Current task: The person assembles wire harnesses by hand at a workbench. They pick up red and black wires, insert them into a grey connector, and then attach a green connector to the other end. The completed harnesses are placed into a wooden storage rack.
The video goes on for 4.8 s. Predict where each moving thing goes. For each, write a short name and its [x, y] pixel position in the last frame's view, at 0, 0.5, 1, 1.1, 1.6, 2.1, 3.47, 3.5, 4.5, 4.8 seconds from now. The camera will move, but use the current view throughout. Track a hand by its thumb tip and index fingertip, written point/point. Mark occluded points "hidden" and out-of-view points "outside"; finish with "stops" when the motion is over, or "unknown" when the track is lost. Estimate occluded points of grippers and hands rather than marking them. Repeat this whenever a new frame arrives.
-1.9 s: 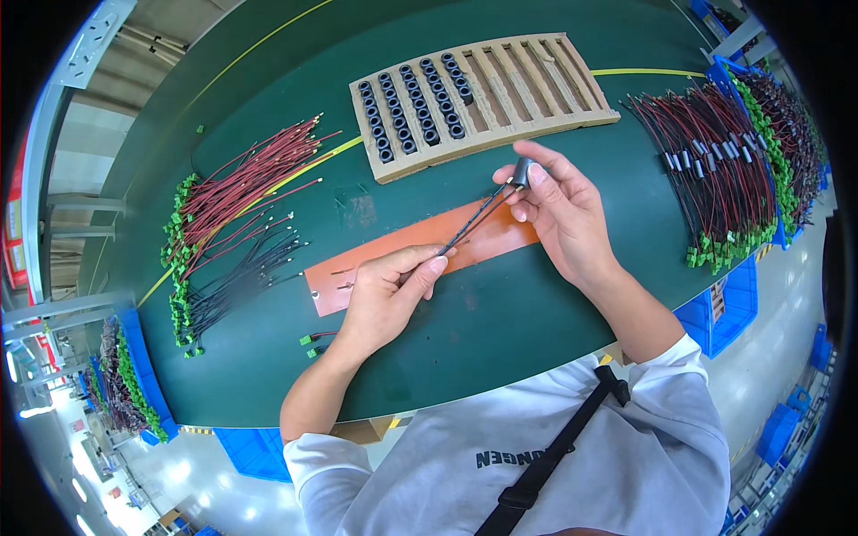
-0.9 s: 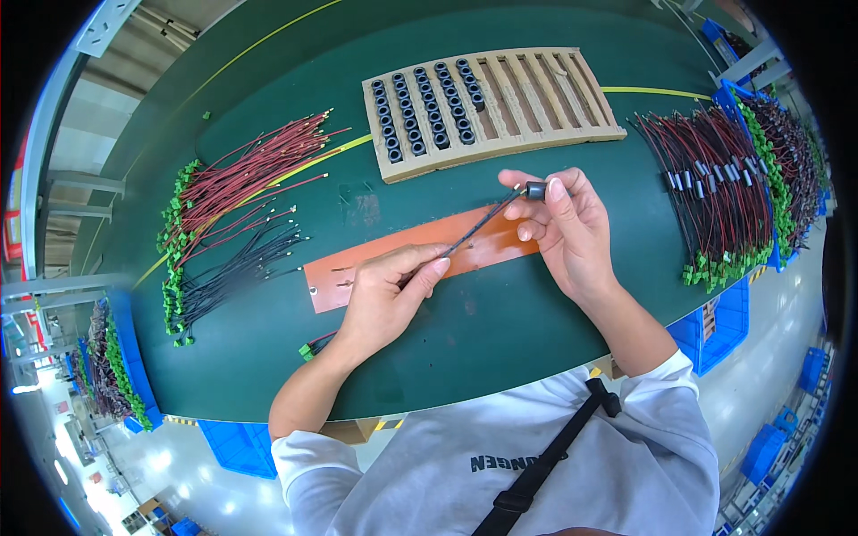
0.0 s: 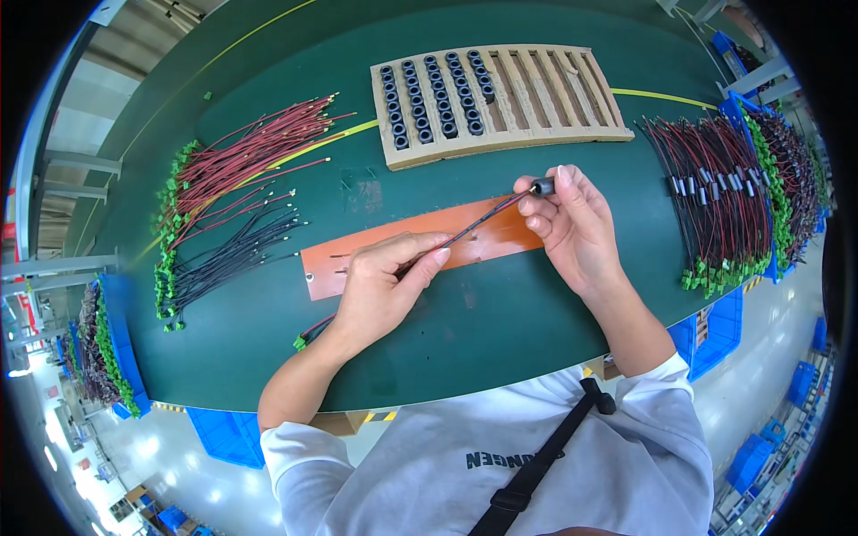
red and black wire pair with green connectors: [446, 244] [444, 245] [445, 251] [450, 259] [495, 227] [468, 245] [443, 222] [442, 221] [446, 246] [451, 238]
dark grey ferrite ring: [543, 186] [543, 189] [520, 212] [492, 240] [551, 191] [418, 262] [391, 243] [391, 242] [385, 256] [387, 249]
left hand: [441, 258]/[446, 238] [438, 253]/[444, 233] [446, 260]/[453, 239] [456, 266]/[461, 248] [430, 269]/[438, 261] [381, 277]/[383, 258] [340, 282]/[324, 260] [345, 287]/[325, 263] [335, 281]/[327, 268] [343, 277]/[332, 256]
right hand: [569, 169]/[553, 181] [566, 181]/[556, 179] [538, 203]/[518, 194] [507, 231]/[480, 221] [562, 185]/[523, 160] [428, 251]/[403, 244] [393, 238]/[376, 233] [394, 237]/[377, 232] [389, 264]/[373, 251] [389, 258]/[370, 235]

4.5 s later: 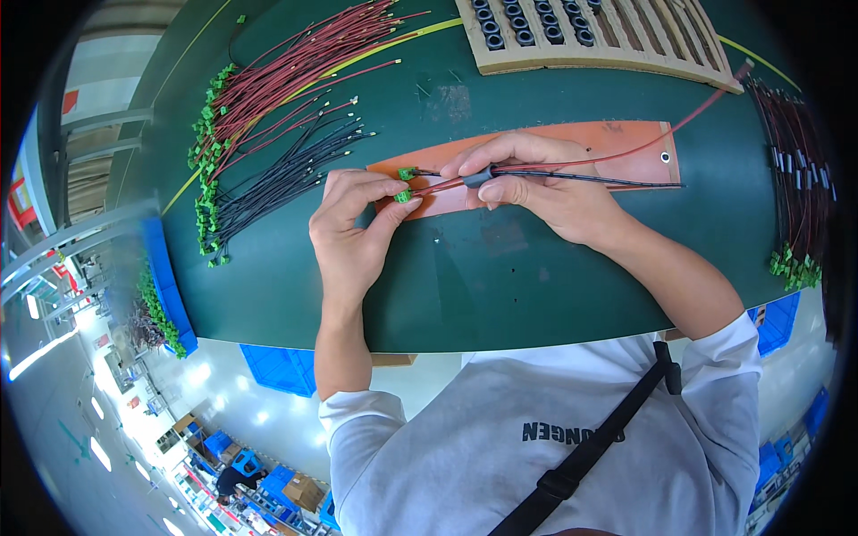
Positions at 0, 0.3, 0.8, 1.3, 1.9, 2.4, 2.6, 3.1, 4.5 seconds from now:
red and black wire pair with green connectors: [550, 170] [555, 161] [559, 137] [439, 155] [388, 143] [414, 82] [427, 77] [424, 94] [529, 167]
dark grey ferrite ring: [477, 176] [480, 167] [478, 163] [473, 177] [477, 172] [479, 169] [481, 166] [480, 159] [512, 169]
left hand: [408, 203]/[398, 188] [417, 199]/[405, 174] [445, 218]/[468, 200] [412, 163]/[430, 119] [267, 154]/[271, 121] [392, 185]/[388, 170] [428, 175]/[416, 159] [433, 184]/[420, 179] [523, 181]/[520, 131]
right hand: [484, 186]/[462, 169] [483, 179]/[457, 149] [473, 171]/[450, 167] [466, 182]/[455, 170] [466, 171]/[463, 171] [473, 141]/[474, 155] [476, 136]/[476, 152] [479, 128]/[477, 147] [632, 132]/[617, 129]

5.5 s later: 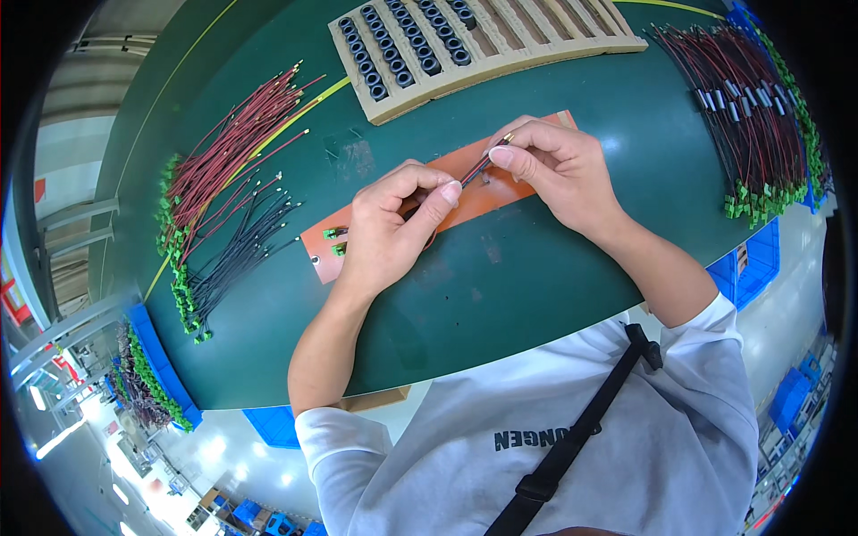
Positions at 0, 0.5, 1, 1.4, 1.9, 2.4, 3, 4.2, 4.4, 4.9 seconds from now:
red and black wire pair with green connectors: [440, 198] [439, 204] [439, 198] [451, 190] [477, 180] [508, 167] [534, 148] [473, 182] stops
dark grey ferrite ring: [418, 200] [421, 202] [423, 204] [436, 196] [464, 185] hidden hidden [453, 189] [460, 192] [463, 192]
left hand: [454, 191]/[454, 189] [433, 174]/[441, 175] [419, 222]/[411, 214] [431, 203]/[410, 182] [465, 194]/[445, 172] [522, 152]/[517, 151] [542, 155]/[535, 166] [454, 200]/[458, 180] [463, 200]/[466, 182] [461, 198]/[465, 189]
right hand: [497, 156]/[491, 159] [504, 161]/[519, 164] [516, 160]/[532, 161] [519, 162]/[532, 163] [549, 141]/[569, 150] [553, 144]/[573, 152] [546, 133]/[574, 148] [539, 119]/[566, 136] [543, 108]/[569, 136] [535, 102]/[558, 127]

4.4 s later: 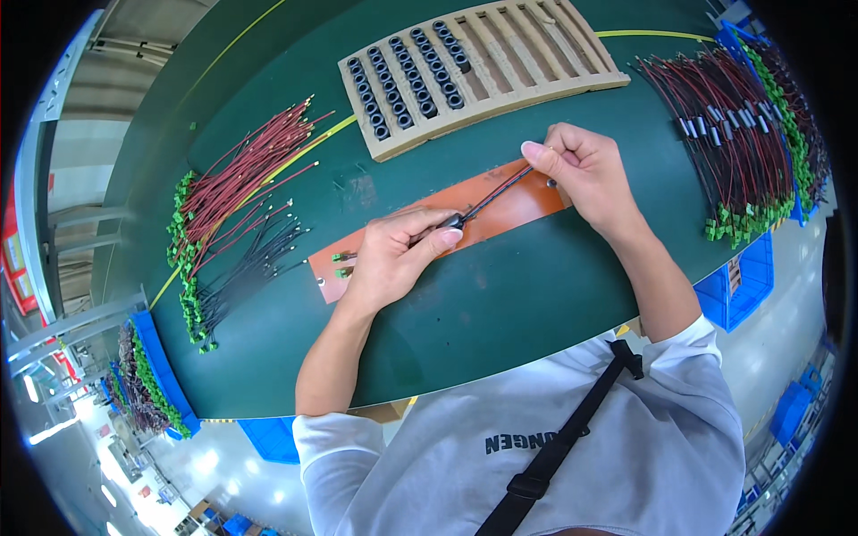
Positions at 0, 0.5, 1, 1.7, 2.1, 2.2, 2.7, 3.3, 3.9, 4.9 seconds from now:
red and black wire pair with green connectors: [465, 218] [468, 217] [346, 218] [566, 202] [738, 137] [731, 135] hidden hidden hidden hidden
dark grey ferrite ring: [452, 224] [454, 224] [374, 235] [580, 216] [738, 126] [732, 125] hidden hidden hidden hidden
red and black wire pair with green connectors: hidden hidden hidden hidden hidden hidden hidden hidden [223, 204] [106, 301]
dark grey ferrite ring: [461, 59] [461, 59] [461, 59] [461, 59] [461, 59] [461, 59] [461, 59] [461, 59] [469, 53] [484, 41]
left hand: [454, 232]/[458, 215] [452, 230]/[457, 221] [353, 238]/[385, 208] [406, 223]/[423, 221] [458, 244]/[463, 237] [460, 247]/[464, 240] [474, 248]/[476, 241] [303, 225]/[303, 215] [224, 222]/[226, 210] [117, 306]/[112, 297]
right hand: [526, 148]/[550, 172] [519, 142]/[540, 164] [419, 267]/[392, 239] [613, 241]/[596, 252] [742, 144]/[747, 152] [738, 141]/[745, 151] [720, 127]/[726, 115] [471, 61]/[483, 51] [478, 48]/[488, 38] [486, 37]/[480, 27]

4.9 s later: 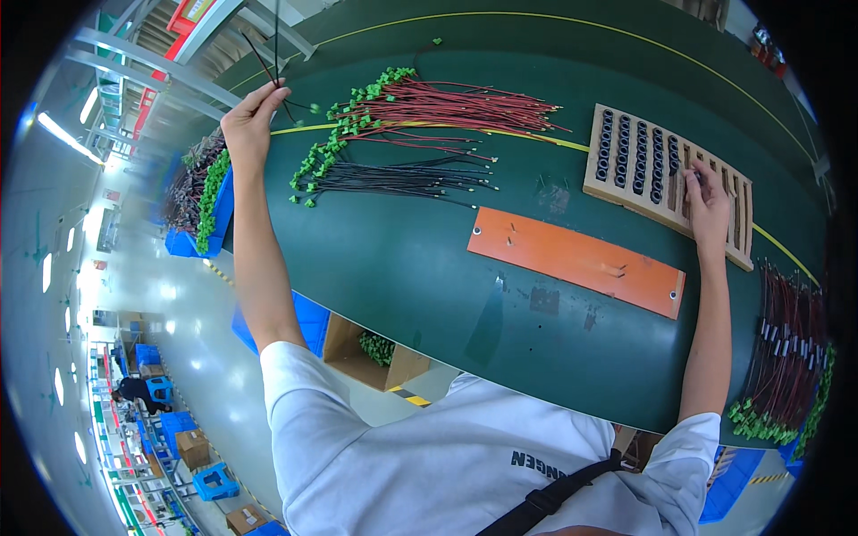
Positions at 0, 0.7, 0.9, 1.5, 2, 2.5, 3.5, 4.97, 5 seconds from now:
red and black wire pair with green connectors: [277, 80] [589, 281] [598, 276] [589, 275] [597, 269] [599, 272] [620, 266] [613, 249] [613, 248]
dark grey ferrite ring: [694, 174] [638, 288] [645, 292] [649, 292] [675, 263] [676, 264] [678, 262] [587, 236] [588, 236]
left hand: [283, 93]/[284, 83] [561, 284]/[559, 278] [548, 277]/[547, 275] [609, 281]/[612, 276] [604, 272]/[602, 276] [606, 278]/[602, 281] [581, 265]/[586, 262] [493, 225]/[502, 193] [495, 226]/[503, 189]
right hand: [694, 171]/[693, 161] [627, 276]/[608, 266] [643, 270]/[616, 264] [644, 271]/[628, 261] [684, 265]/[675, 255] [686, 267]/[677, 254] [680, 265]/[666, 250] [590, 239]/[580, 223] [590, 239]/[580, 223]

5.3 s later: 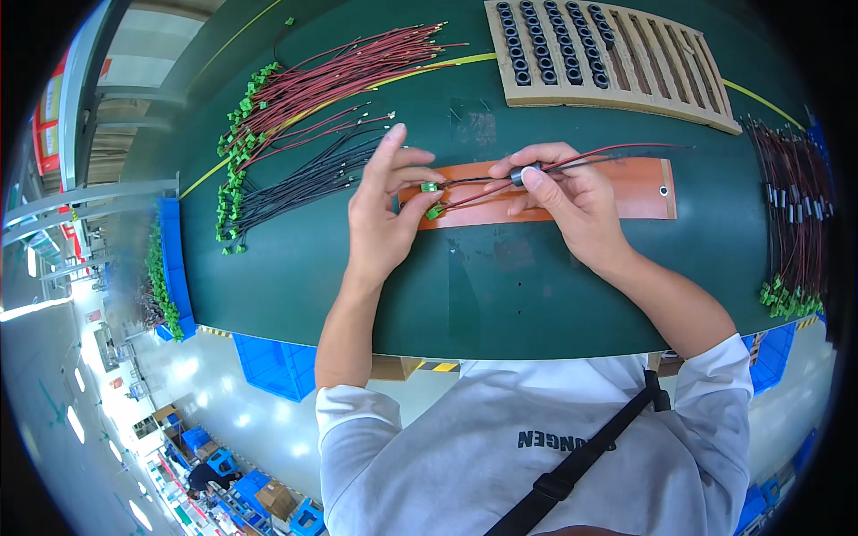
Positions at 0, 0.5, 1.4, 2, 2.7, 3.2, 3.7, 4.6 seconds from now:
red and black wire pair with green connectors: [559, 165] [563, 165] [569, 168] [565, 166] [441, 145] [422, 159] [465, 118] [460, 142]
dark grey ferrite ring: [524, 174] [525, 174] [526, 175] [525, 177] [506, 190] [511, 197] [512, 190] [510, 185]
left hand: [433, 193]/[406, 129] [424, 213]/[427, 192] [435, 211]/[429, 163] [440, 210]/[437, 176] [466, 190]/[487, 155] [335, 158]/[342, 132] [467, 205]/[453, 190] [468, 215]/[451, 217]
right hand: [530, 173]/[512, 158] [530, 171]/[514, 157] [530, 174]/[514, 161] [527, 172]/[513, 166] [496, 202]/[500, 202] [497, 197]/[502, 200] [501, 163]/[512, 184] [499, 158]/[505, 176]

